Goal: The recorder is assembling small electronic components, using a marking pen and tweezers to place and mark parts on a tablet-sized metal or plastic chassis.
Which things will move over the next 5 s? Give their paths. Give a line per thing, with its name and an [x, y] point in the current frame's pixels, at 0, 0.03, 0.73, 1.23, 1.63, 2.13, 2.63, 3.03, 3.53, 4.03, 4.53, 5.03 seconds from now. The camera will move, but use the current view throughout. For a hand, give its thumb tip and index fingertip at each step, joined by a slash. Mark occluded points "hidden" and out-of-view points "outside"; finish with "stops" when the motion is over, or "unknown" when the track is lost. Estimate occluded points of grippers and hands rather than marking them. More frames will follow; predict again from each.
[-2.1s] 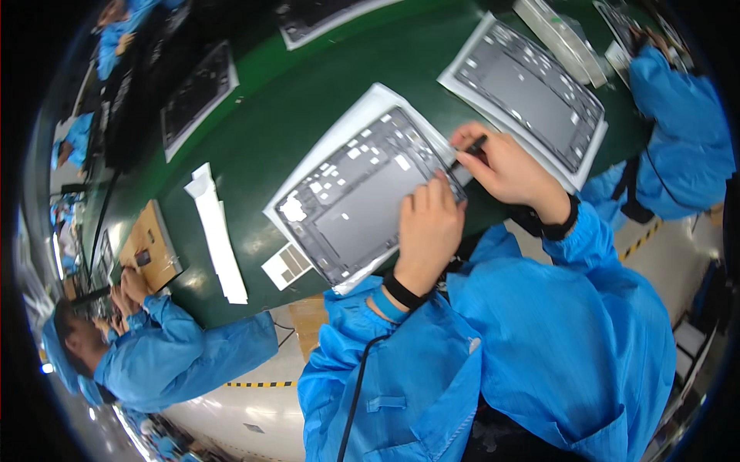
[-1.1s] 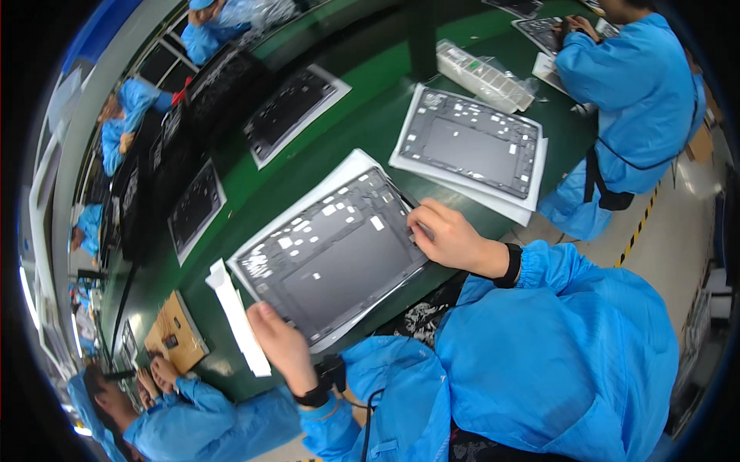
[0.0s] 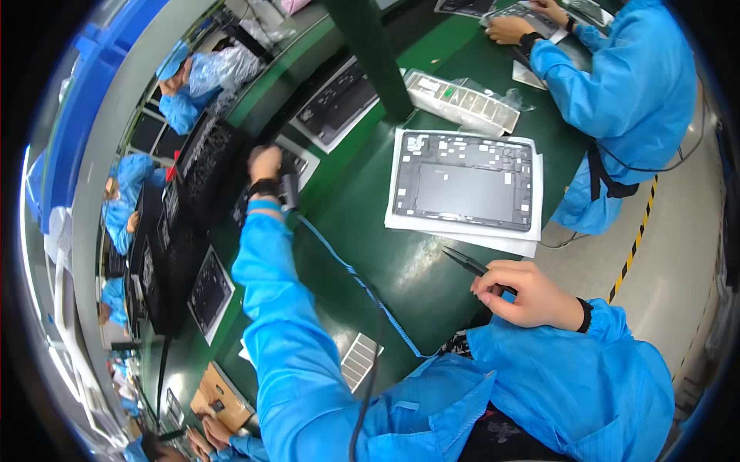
black tweezers: [474, 268] [474, 268] [408, 294] [413, 248] [404, 254] [430, 307] [340, 379] [341, 379] [333, 372] [320, 327] [321, 327] [322, 311]
gray tablet chassis on white liner: [275, 176] [277, 174] [231, 226] [364, 320] [355, 320] [348, 317] stops
white sheet of gray adhesive pads: [360, 362] [360, 362] [360, 362] [360, 362] [360, 362] [322, 407] [327, 402] stops
left hand: [262, 165]/[258, 169] [254, 171]/[250, 175] [190, 268]/[201, 273] [325, 372]/[331, 369] [383, 378]/[351, 377] [371, 389]/[348, 383] [375, 383]/[357, 377] [375, 383]/[357, 377] [371, 386]/[356, 379] [304, 351]/[314, 356] [311, 342]/[315, 348] [311, 341]/[315, 347]
right hand: [483, 300]/[477, 296] [484, 298]/[479, 294] [418, 311]/[413, 306] [414, 263]/[404, 255] [403, 268]/[396, 257] [433, 310]/[414, 300] [333, 383]/[340, 379] [335, 383]/[343, 378] [324, 375]/[321, 371] [311, 330]/[313, 328] [310, 328]/[316, 329] [312, 307]/[317, 310]

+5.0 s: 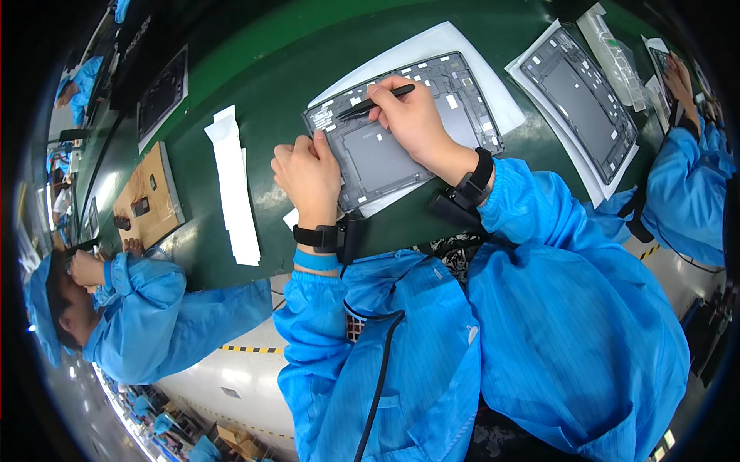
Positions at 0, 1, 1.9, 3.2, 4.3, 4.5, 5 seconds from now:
black tweezers: [375, 102] [330, 203] [340, 189] [372, 161] [420, 141] [424, 141] [430, 127]
white sheet of gray adhesive pads: [293, 218] [314, 209] [318, 208] [298, 227] [298, 227] [298, 227] [321, 212]
left hand: [319, 137]/[314, 148] [350, 240]/[338, 220] [349, 238]/[337, 219] [328, 180]/[326, 188] [332, 176]/[329, 183] [328, 177]/[329, 184] [323, 229]/[312, 220]
right hand: [368, 89]/[366, 98] [321, 209]/[326, 205] [325, 195]/[327, 189] [362, 158]/[361, 157] [411, 133]/[410, 138] [418, 132]/[417, 138] [423, 119]/[422, 125]

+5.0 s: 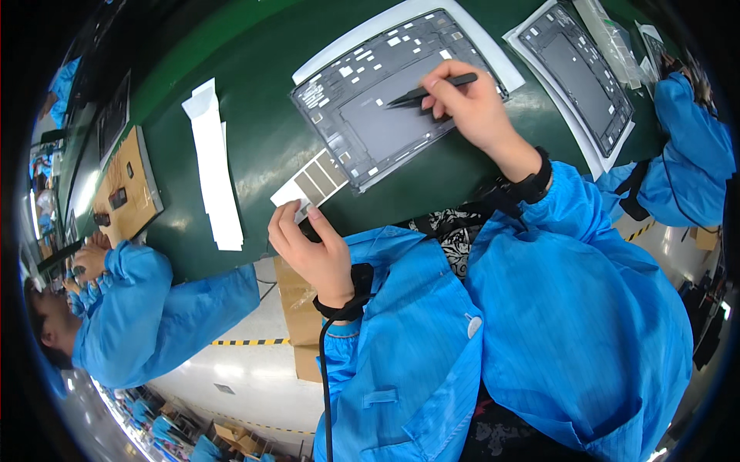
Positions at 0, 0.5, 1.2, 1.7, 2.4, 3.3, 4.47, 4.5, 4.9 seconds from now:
black tweezers: [430, 90] [334, 176] [334, 177] [458, 70] [513, 64] [536, 57] [505, 68] [505, 69] [517, 83]
gray tablet chassis on white liner: [397, 98] [397, 98] [397, 98] [397, 98] [408, 93] [397, 95] [405, 78] [405, 77] [378, 8]
white sheet of gray adhesive pads: [310, 185] [309, 181] [308, 185] [308, 188] [367, 149] stops
right hand: [423, 80]/[422, 88] [321, 181]/[327, 179] [324, 180]/[328, 181] [447, 69]/[448, 43] [507, 58]/[513, 54] [533, 53]/[537, 50] [497, 80]/[492, 52] [497, 82]/[492, 54] [510, 90]/[505, 68]

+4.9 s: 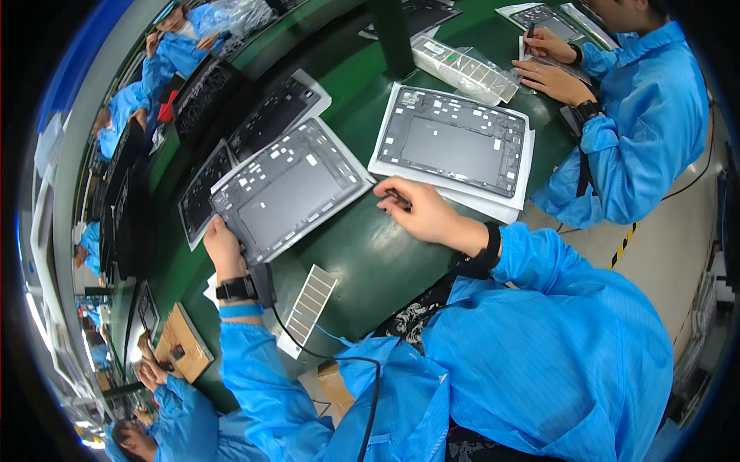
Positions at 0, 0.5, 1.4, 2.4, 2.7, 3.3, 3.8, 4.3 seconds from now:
black tweezers: [395, 198] [418, 227] [416, 231] [362, 166] hidden hidden hidden [328, 307]
gray tablet chassis on white liner: [289, 191] [306, 91] [342, 65] [342, 65] [342, 65] [342, 65] hidden hidden
gray tablet chassis on white liner: [274, 115] [263, 123] [249, 134] [255, 146] [273, 165] [308, 237] [344, 260] [328, 273]
white sheet of gray adhesive pads: [306, 310] [306, 310] [306, 310] [306, 310] [306, 310] [306, 310] [306, 310] [289, 339]
left hand: [216, 214]/[227, 213] [255, 124]/[248, 110] [291, 105]/[278, 110] [270, 117]/[265, 124] [315, 144]/[310, 151] [239, 289]/[249, 275] [315, 311]/[335, 332] [309, 353]/[291, 347]
right hand: [393, 207]/[380, 193] [426, 242]/[413, 230] [426, 250]/[412, 235] [345, 131]/[348, 160] [305, 129]/[311, 139] [354, 173]/[352, 174] [358, 197]/[362, 176] [321, 276]/[327, 289]

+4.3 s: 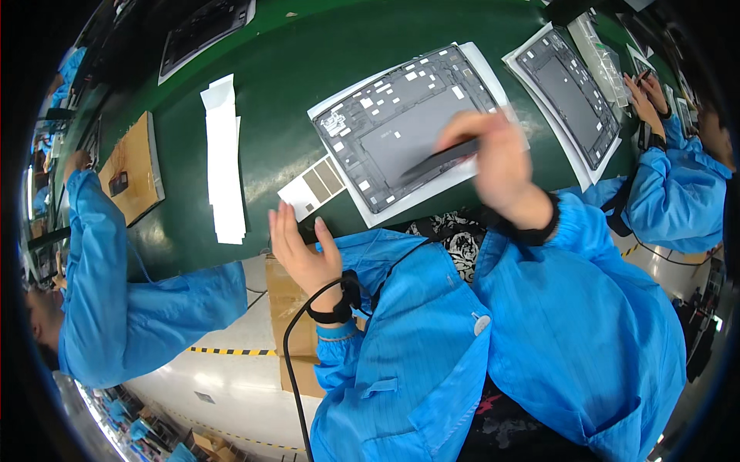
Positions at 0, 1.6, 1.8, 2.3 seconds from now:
black tweezers: [442, 158] [387, 127] [373, 121] [372, 123]
left hand: [315, 220]/[295, 204] [306, 206]/[303, 180] [344, 180]/[331, 163] [345, 177]/[328, 160]
right hand: [483, 113]/[441, 138] [383, 118]/[374, 111] [364, 119]/[360, 112] [361, 123]/[360, 118]

